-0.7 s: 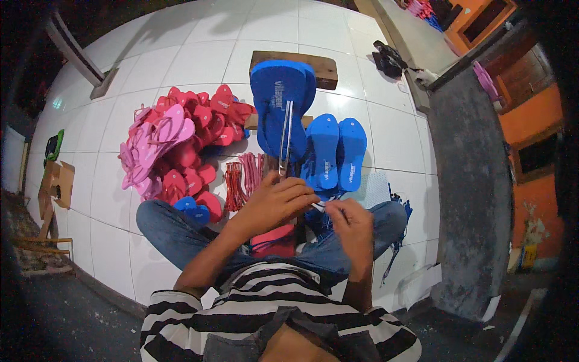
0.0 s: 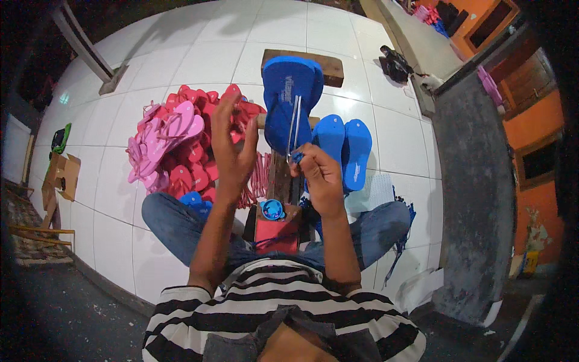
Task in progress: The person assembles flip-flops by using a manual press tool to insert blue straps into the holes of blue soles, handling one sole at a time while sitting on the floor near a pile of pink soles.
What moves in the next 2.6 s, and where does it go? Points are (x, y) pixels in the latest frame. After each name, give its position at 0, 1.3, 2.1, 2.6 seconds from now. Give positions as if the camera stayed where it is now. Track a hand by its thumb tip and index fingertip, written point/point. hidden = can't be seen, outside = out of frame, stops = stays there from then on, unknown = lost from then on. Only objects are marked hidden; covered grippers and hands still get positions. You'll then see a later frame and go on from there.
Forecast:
blue flip-flop with strap: (288, 100) (272, 187) (264, 198) (283, 206)
left hand: (255, 122)/(243, 102) (271, 194)/(260, 182) (274, 204)/(258, 185) (272, 175)/(264, 165)
right hand: (303, 158)/(292, 158) (301, 195)/(296, 176) (283, 214)/(286, 190) (301, 208)/(298, 206)

